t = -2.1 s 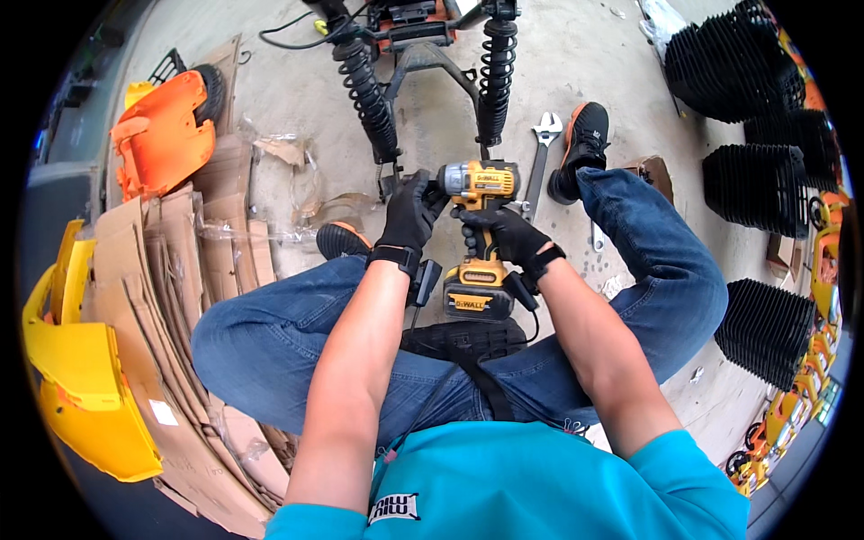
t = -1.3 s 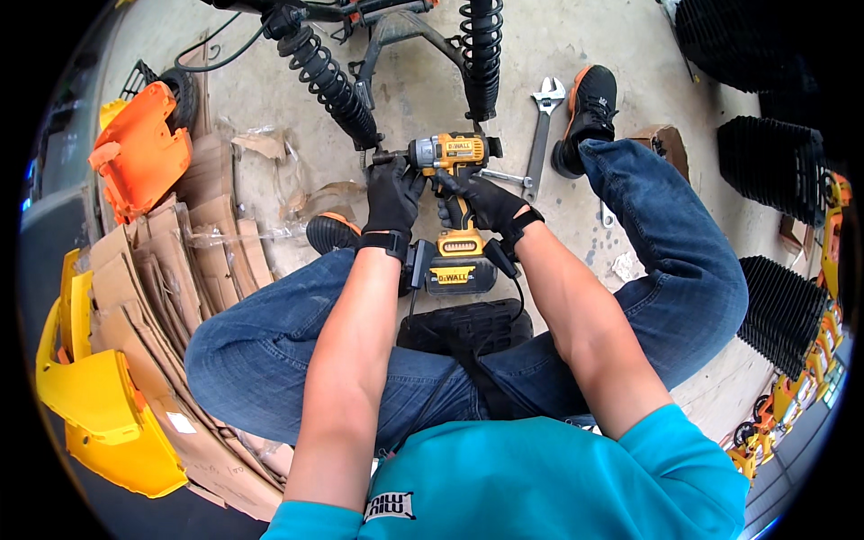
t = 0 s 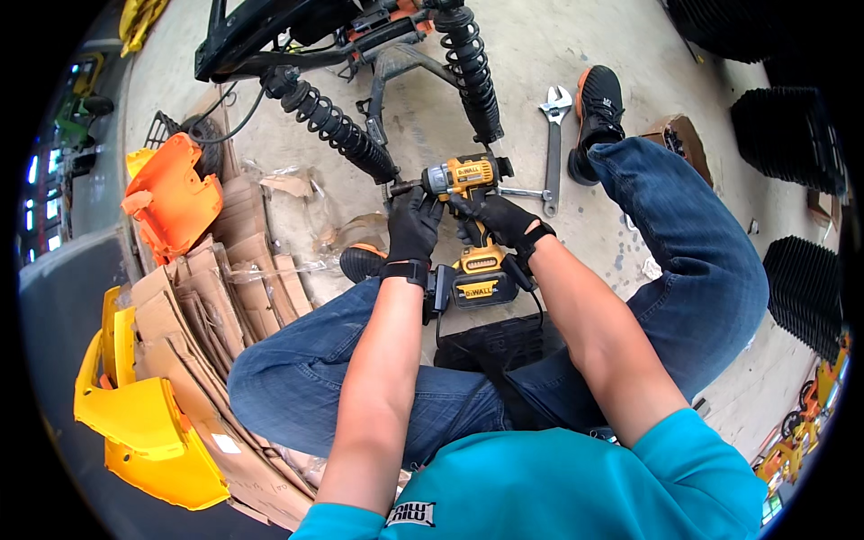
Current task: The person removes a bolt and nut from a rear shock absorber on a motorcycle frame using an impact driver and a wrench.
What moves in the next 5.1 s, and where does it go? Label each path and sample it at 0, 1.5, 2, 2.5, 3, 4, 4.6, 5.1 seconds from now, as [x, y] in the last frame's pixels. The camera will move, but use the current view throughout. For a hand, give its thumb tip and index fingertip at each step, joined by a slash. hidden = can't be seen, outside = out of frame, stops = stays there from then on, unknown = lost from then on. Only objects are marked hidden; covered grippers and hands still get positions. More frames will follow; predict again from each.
yellow DeWalt impact driver: [471, 220] [475, 199] [474, 199] [475, 198] [476, 198] [479, 200] [491, 213] [493, 220]
dark metal socket: [405, 186] [412, 167] [411, 170] [410, 169] [409, 169] [421, 166] stops
left hand: [414, 190]/[419, 184] [425, 166]/[430, 160] [420, 167]/[426, 162] [407, 164]/[418, 160] [404, 162]/[420, 153] [410, 164]/[429, 152] [406, 163]/[415, 156] [406, 162]/[410, 157]
right hand: [454, 200]/[457, 213] [456, 185]/[469, 193] [456, 190]/[468, 192] [456, 191]/[466, 192] [458, 188]/[467, 189] [466, 194]/[474, 189] [476, 209]/[484, 204] [478, 215]/[487, 213]

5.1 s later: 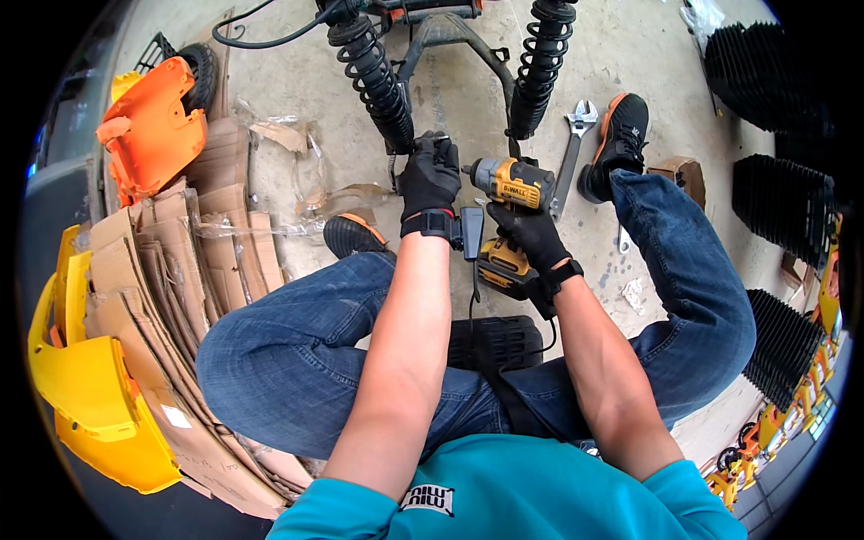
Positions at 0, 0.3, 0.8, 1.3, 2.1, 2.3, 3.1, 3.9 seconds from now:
yellow DeWalt impact driver: [510, 219] [512, 220] [515, 238] [509, 257] stops
left hand: [422, 137]/[426, 133] [418, 138]/[425, 134] [416, 139]/[419, 134] [413, 139]/[421, 136] [411, 146]/[427, 140] [398, 155]/[413, 152] [391, 139]/[404, 147] [397, 143]/[402, 151]
right hand: [492, 209]/[498, 209] [494, 210]/[499, 208] [492, 234]/[495, 228] [485, 248]/[486, 246] [456, 145]/[460, 155] [444, 137]/[439, 142] [425, 141]/[423, 148] [429, 138]/[423, 146]

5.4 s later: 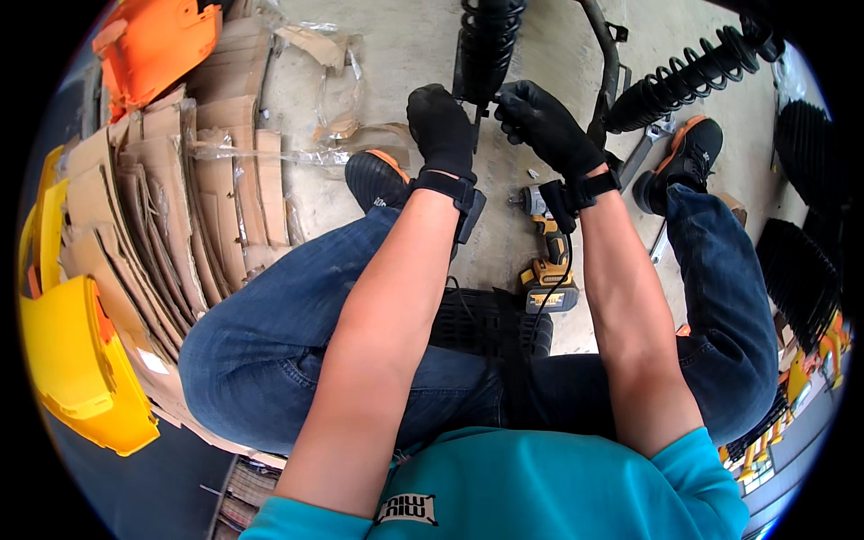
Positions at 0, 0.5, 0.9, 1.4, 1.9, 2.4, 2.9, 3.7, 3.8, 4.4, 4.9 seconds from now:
dark metal socket: [497, 97] [516, 95] [519, 95] [517, 97] [509, 98] [504, 100] [501, 98] [495, 97] [494, 98] [496, 97] [502, 100]
left hand: [443, 91]/[443, 92] [470, 103]/[475, 93] [479, 103]/[475, 88] [477, 88]/[478, 90] [474, 88]/[477, 93] [475, 89]/[476, 92] [468, 88]/[472, 93] [461, 107]/[464, 95] [462, 107]/[466, 96] [470, 108]/[473, 97] [461, 106]/[463, 93]
right hand: [506, 96]/[499, 100] [527, 98]/[519, 98] [541, 86]/[523, 105] [531, 84]/[519, 108] [518, 96]/[508, 99] [515, 98]/[505, 96] [511, 97]/[502, 100] [510, 86]/[493, 103] [510, 86]/[492, 103] [515, 81]/[489, 97] [538, 83]/[509, 86]

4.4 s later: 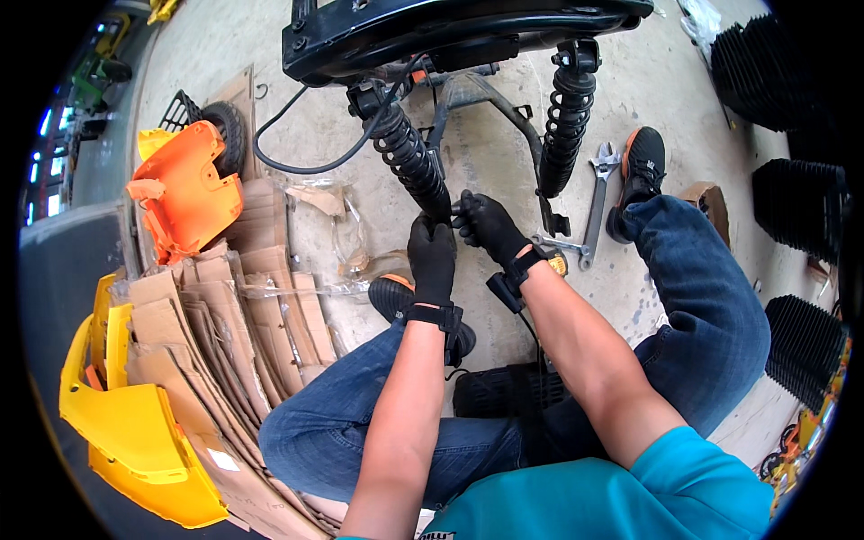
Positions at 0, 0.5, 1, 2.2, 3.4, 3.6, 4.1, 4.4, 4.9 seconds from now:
right hand: [465, 190]/[454, 210] [483, 184]/[466, 194] [481, 189]/[465, 205] [475, 193]/[460, 211] [477, 194]/[459, 208] stops

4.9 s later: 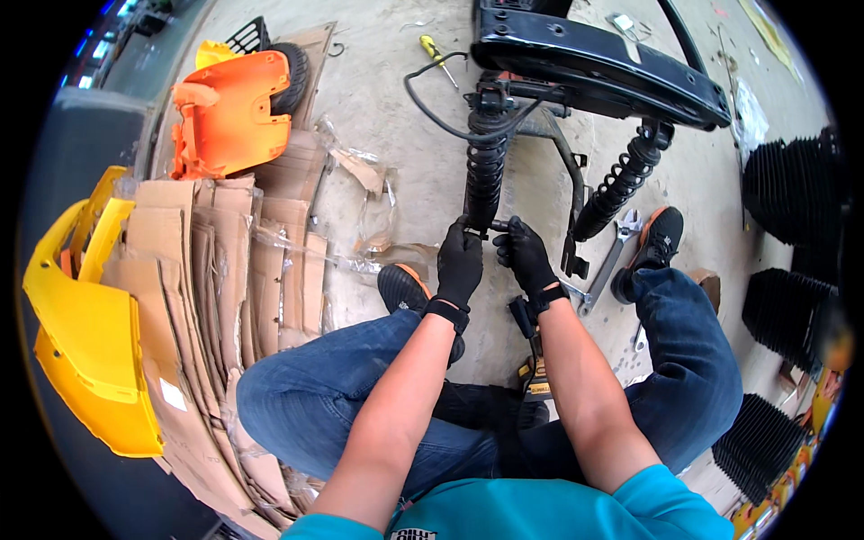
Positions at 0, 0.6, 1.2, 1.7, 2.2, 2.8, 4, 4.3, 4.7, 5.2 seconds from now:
dark metal socket: [501, 225] [501, 226] [502, 225] [499, 224] [498, 224] [496, 224] [496, 225] [496, 225] [503, 225] [541, 119]
left hand: [472, 237]/[467, 218] [476, 237]/[469, 218] [473, 238]/[467, 219] [446, 181]/[435, 172] [508, 112]/[481, 92] [493, 112]/[487, 95] [491, 93]/[493, 115] [488, 119]/[470, 97] [504, 143]/[482, 112] [498, 149]/[473, 103]
right hand: [515, 218]/[498, 226] [516, 218]/[498, 227] [514, 219]/[499, 227] [514, 220]/[497, 224] [515, 218]/[498, 223] [509, 220]/[494, 224] [509, 220]/[492, 224] [512, 219]/[498, 224] [510, 220]/[501, 223] [550, 128]/[539, 117]

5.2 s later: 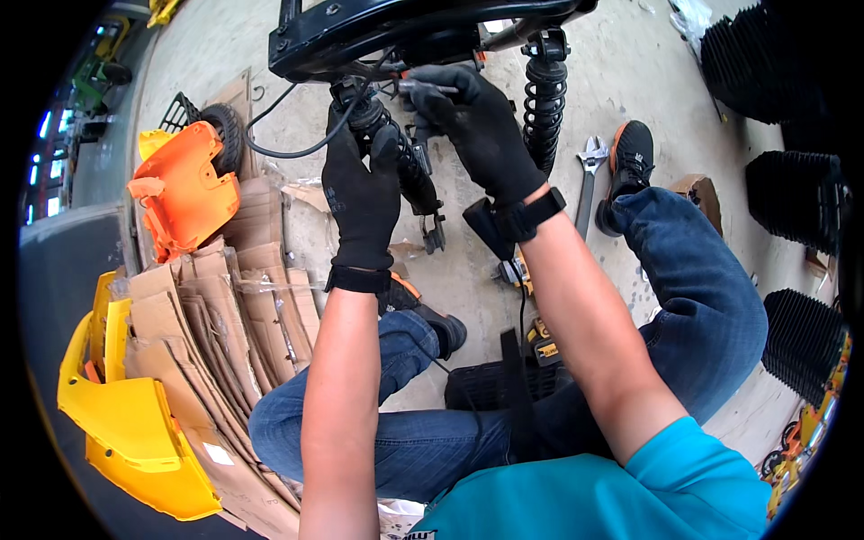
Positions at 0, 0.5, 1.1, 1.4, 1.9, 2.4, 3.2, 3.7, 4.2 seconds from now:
dark metal socket: [416, 88] [390, 87] [414, 81] [420, 84] [449, 82] [426, 84] [412, 77] [412, 87] [426, 78]
left hand: [393, 134]/[354, 103] [397, 136]/[370, 114] [415, 127]/[386, 102] [424, 137]/[411, 116] [430, 133]/[418, 132] [428, 132]/[415, 129] [424, 130]/[416, 124] [421, 131]/[416, 128] [422, 122]/[415, 120]
right hand: [424, 93]/[418, 87] [408, 101]/[397, 80] [435, 94]/[415, 75] [445, 102]/[421, 79] [477, 131]/[445, 101] [441, 104]/[422, 81] [436, 102]/[410, 77] [422, 97]/[424, 81] [440, 82]/[438, 84]

